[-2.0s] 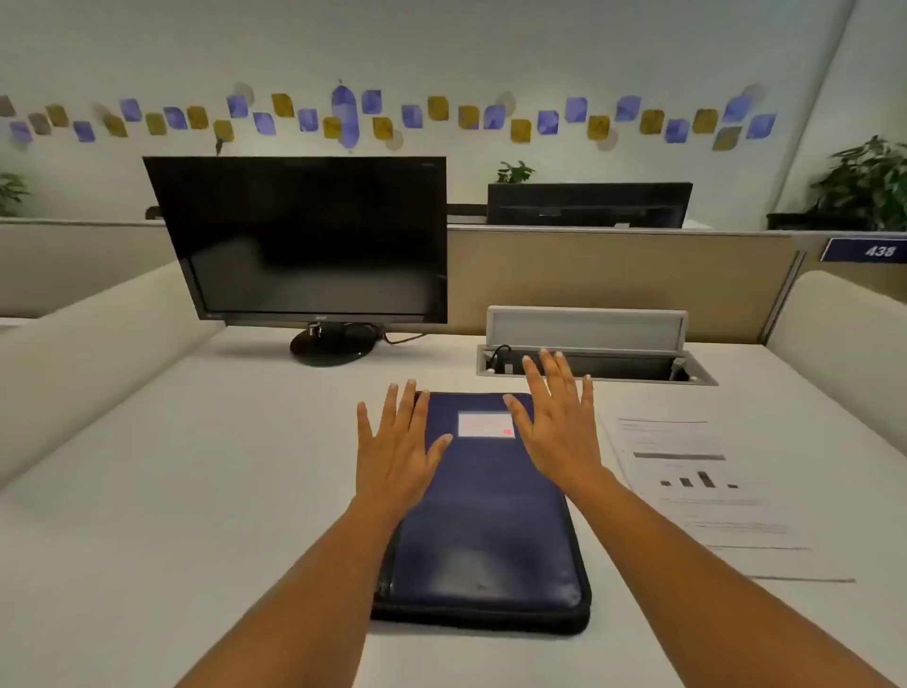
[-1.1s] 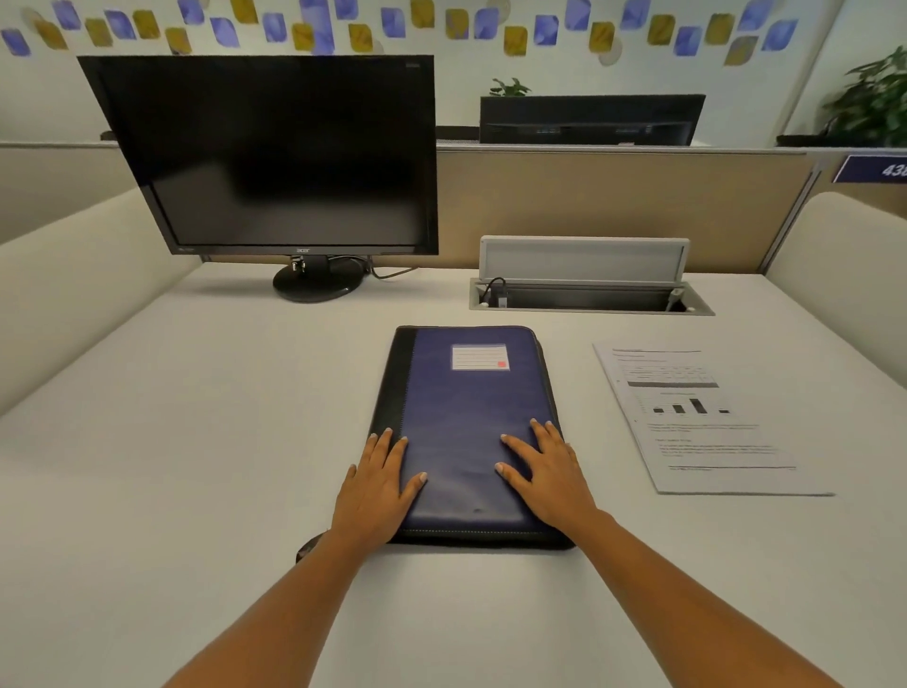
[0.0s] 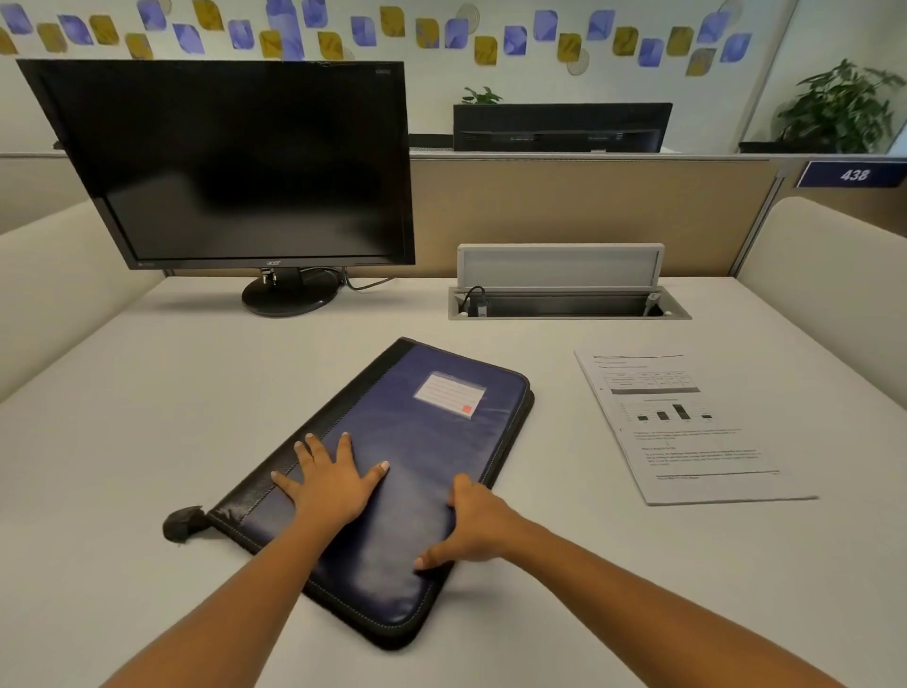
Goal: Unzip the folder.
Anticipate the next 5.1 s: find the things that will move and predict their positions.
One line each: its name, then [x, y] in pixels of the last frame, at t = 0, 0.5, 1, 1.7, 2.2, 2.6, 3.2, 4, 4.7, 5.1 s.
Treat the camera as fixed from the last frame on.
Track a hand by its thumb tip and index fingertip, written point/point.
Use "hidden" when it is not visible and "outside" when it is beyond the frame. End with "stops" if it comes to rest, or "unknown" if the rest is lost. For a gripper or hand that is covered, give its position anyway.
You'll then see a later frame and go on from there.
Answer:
blue zippered folder: [390, 468] [374, 454] [384, 445] [353, 458] [351, 464] [356, 457] [361, 452] [359, 445] [352, 457] [364, 452]
left hand: [385, 457]/[342, 428] [389, 452]/[341, 424] [381, 455]/[345, 418] [375, 433]/[356, 398] [452, 422]/[411, 395] [519, 436]/[451, 391] [502, 431]/[452, 393] [496, 421]/[448, 390] [492, 439]/[458, 401] [475, 517]/[451, 444]
right hand: [417, 558]/[447, 501] [480, 416]/[503, 391] [481, 431]/[512, 370] [469, 530]/[504, 477] [506, 422]/[510, 432] [496, 400]/[493, 385] [497, 395]/[496, 400] [504, 436]/[498, 436] [507, 470]/[500, 474] [521, 439]/[510, 437]

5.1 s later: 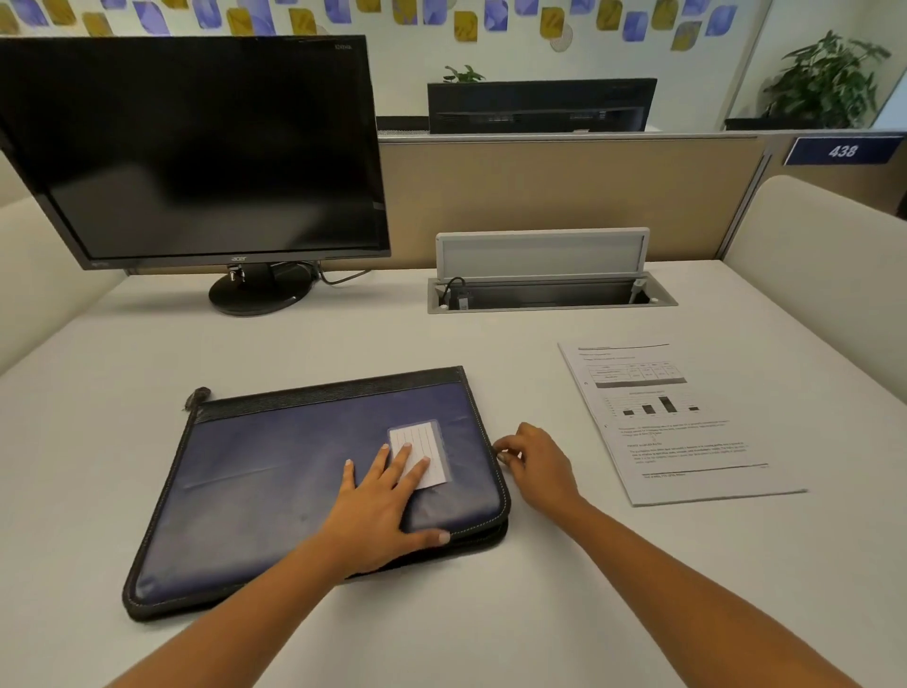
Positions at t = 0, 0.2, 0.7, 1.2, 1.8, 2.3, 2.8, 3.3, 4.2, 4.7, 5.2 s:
left hand: [450, 536]/[428, 451] [437, 550]/[416, 458] [442, 525]/[421, 450] [466, 499]/[431, 437] [459, 499]/[427, 438] [455, 499]/[426, 443] [462, 491]/[448, 440] [492, 469]/[472, 423] [496, 456]/[473, 421] [495, 475]/[474, 429] [463, 487]/[448, 442]
right hand: [502, 443]/[491, 441] [506, 439]/[497, 436] [520, 463]/[514, 463] [529, 471]/[527, 470] [527, 471]/[527, 472] [533, 454]/[530, 458] [530, 454]/[526, 452] [533, 463]/[528, 465] [531, 436]/[526, 438] [530, 463]/[528, 466] [531, 469]/[527, 467]

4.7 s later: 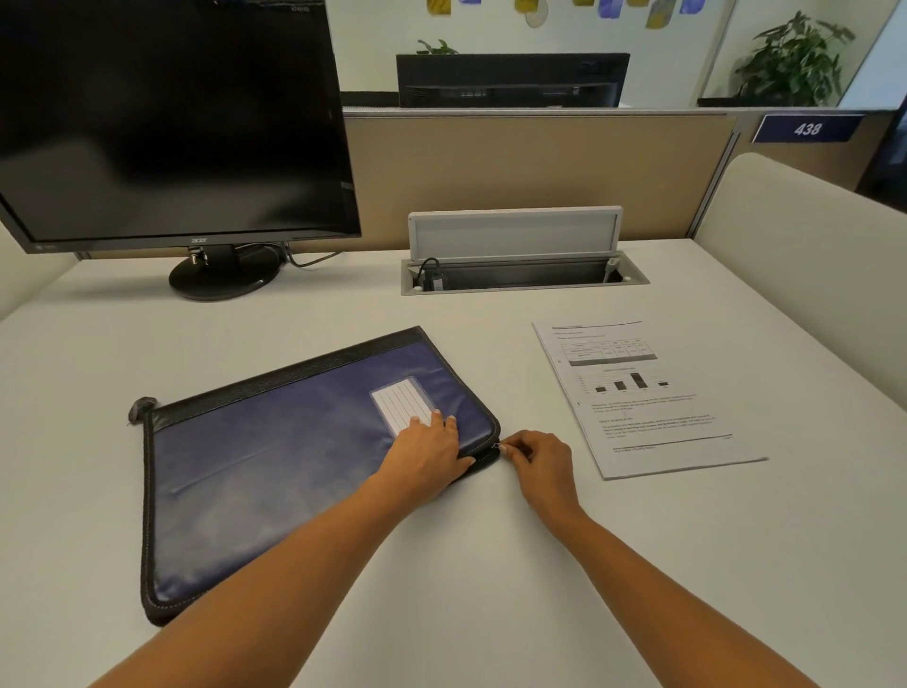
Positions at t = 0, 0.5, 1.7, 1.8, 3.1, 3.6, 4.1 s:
blue zippered folder: [309, 451] [307, 450] [309, 448] [309, 448] [358, 441] stops
left hand: [469, 454]/[447, 409] [437, 467]/[421, 423] [438, 459]/[421, 425] [438, 458]/[420, 427] [413, 504]/[387, 444] [413, 495]/[388, 445] [424, 487]/[393, 440]
right hand: [503, 442]/[502, 444] [504, 447]/[501, 445] [508, 435]/[507, 432] [503, 445]/[502, 442] [513, 432]/[509, 435] [502, 446]/[501, 446] [446, 491]/[445, 487]

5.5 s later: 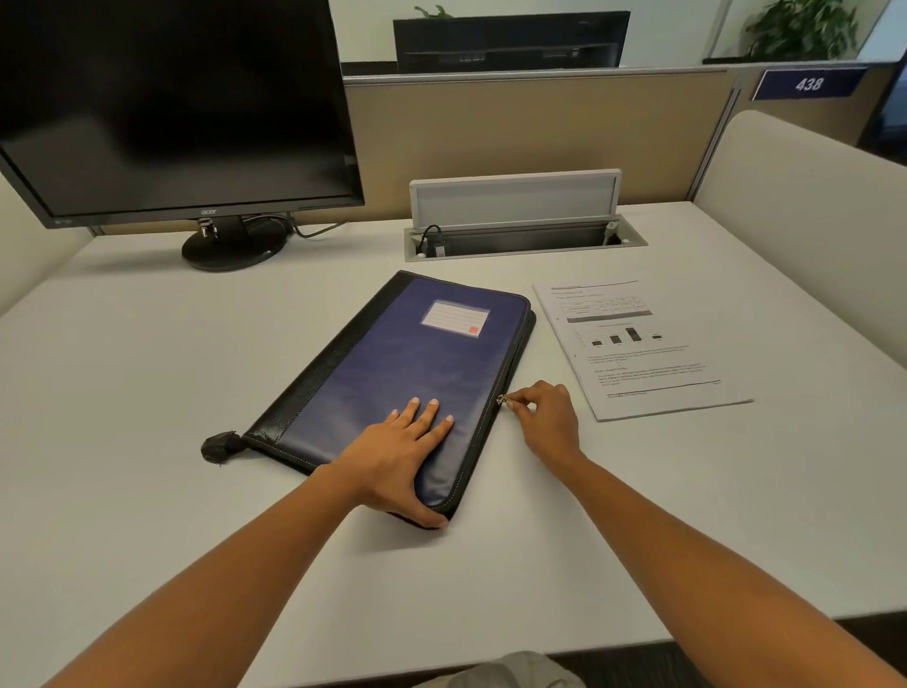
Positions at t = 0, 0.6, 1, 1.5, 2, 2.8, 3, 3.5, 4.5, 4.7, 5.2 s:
left hand: [453, 527]/[455, 410] [452, 519]/[455, 410] [449, 514]/[456, 411] [454, 511]/[458, 407] [456, 508]/[457, 407] [493, 440]/[456, 390] [490, 426]/[459, 380] [485, 414]/[460, 385] [482, 412]/[461, 416] [481, 411]/[459, 419] [475, 411]/[455, 426]
right hand: [512, 397]/[510, 394] [513, 399]/[514, 398] [515, 387]/[517, 386] [512, 387]/[513, 386] [511, 395]/[512, 395] [512, 394]/[510, 395] [509, 390]/[509, 389] [516, 375]/[516, 374] [506, 399]/[506, 397] [509, 397]/[509, 394] [515, 372]/[515, 370]

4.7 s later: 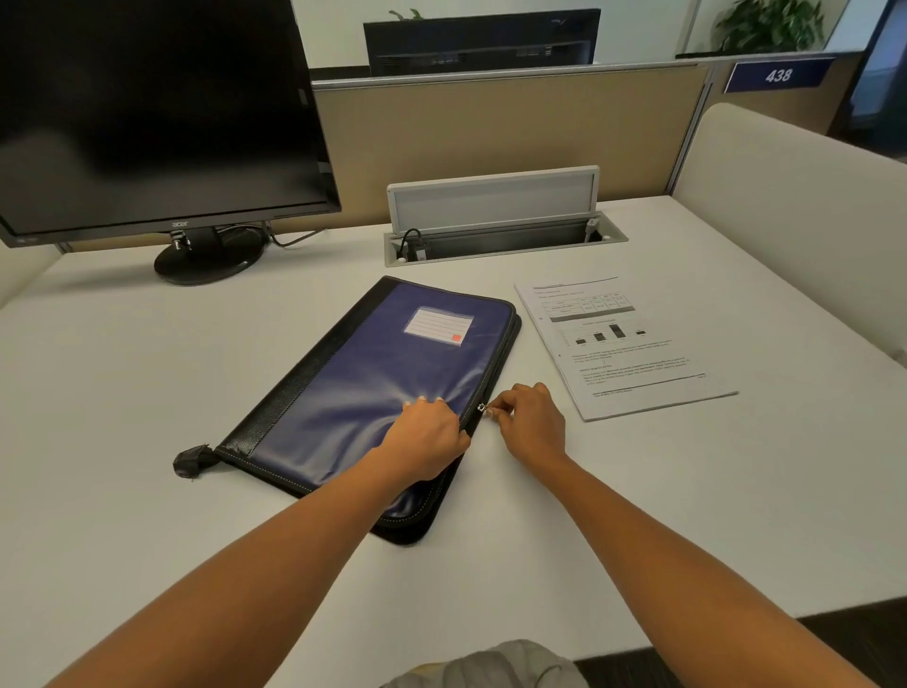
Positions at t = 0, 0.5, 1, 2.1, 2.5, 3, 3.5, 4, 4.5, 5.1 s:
blue zippered folder: [383, 392] [381, 392] [382, 392] [380, 393] [392, 386] [400, 385] [401, 378] [400, 372] stops
left hand: [463, 417]/[443, 426] [457, 418]/[438, 434] [458, 419]/[442, 434] [464, 444]/[437, 396] [460, 523]/[448, 420] [476, 503]/[459, 418] [492, 466]/[468, 403] [507, 438]/[473, 387] [512, 423]/[475, 381] [512, 434]/[478, 386]
right hand: [493, 401]/[493, 398] [498, 375]/[498, 373] [501, 367]/[500, 366] [464, 436]/[462, 432] [487, 413]/[487, 410] [502, 414]/[500, 413] [513, 449]/[509, 444] [508, 459]/[507, 456] [502, 451]/[503, 445] [471, 461]/[468, 457]

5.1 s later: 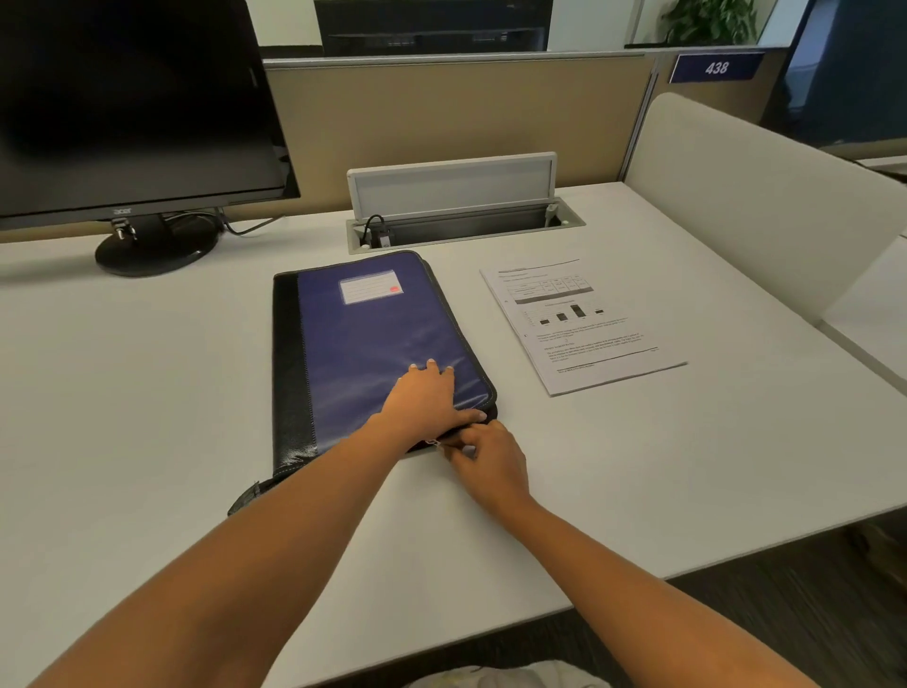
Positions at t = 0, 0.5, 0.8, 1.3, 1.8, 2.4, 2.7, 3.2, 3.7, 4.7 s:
left hand: [483, 411]/[448, 368] [370, 445]/[360, 397] [375, 440]/[365, 398] [391, 433]/[380, 392] [363, 411]/[365, 400] [335, 452]/[328, 410] [345, 453]/[340, 412] [349, 451]/[345, 413] [332, 459]/[330, 413] [383, 420]/[363, 382]
right hand: [444, 439]/[441, 436] [438, 437]/[439, 440] [423, 444]/[422, 443] [375, 460]/[372, 451] [375, 461]/[374, 458] [365, 464]/[363, 464] [349, 472]/[345, 468] [321, 495]/[312, 489] [373, 466]/[370, 465] [480, 406]/[461, 396]

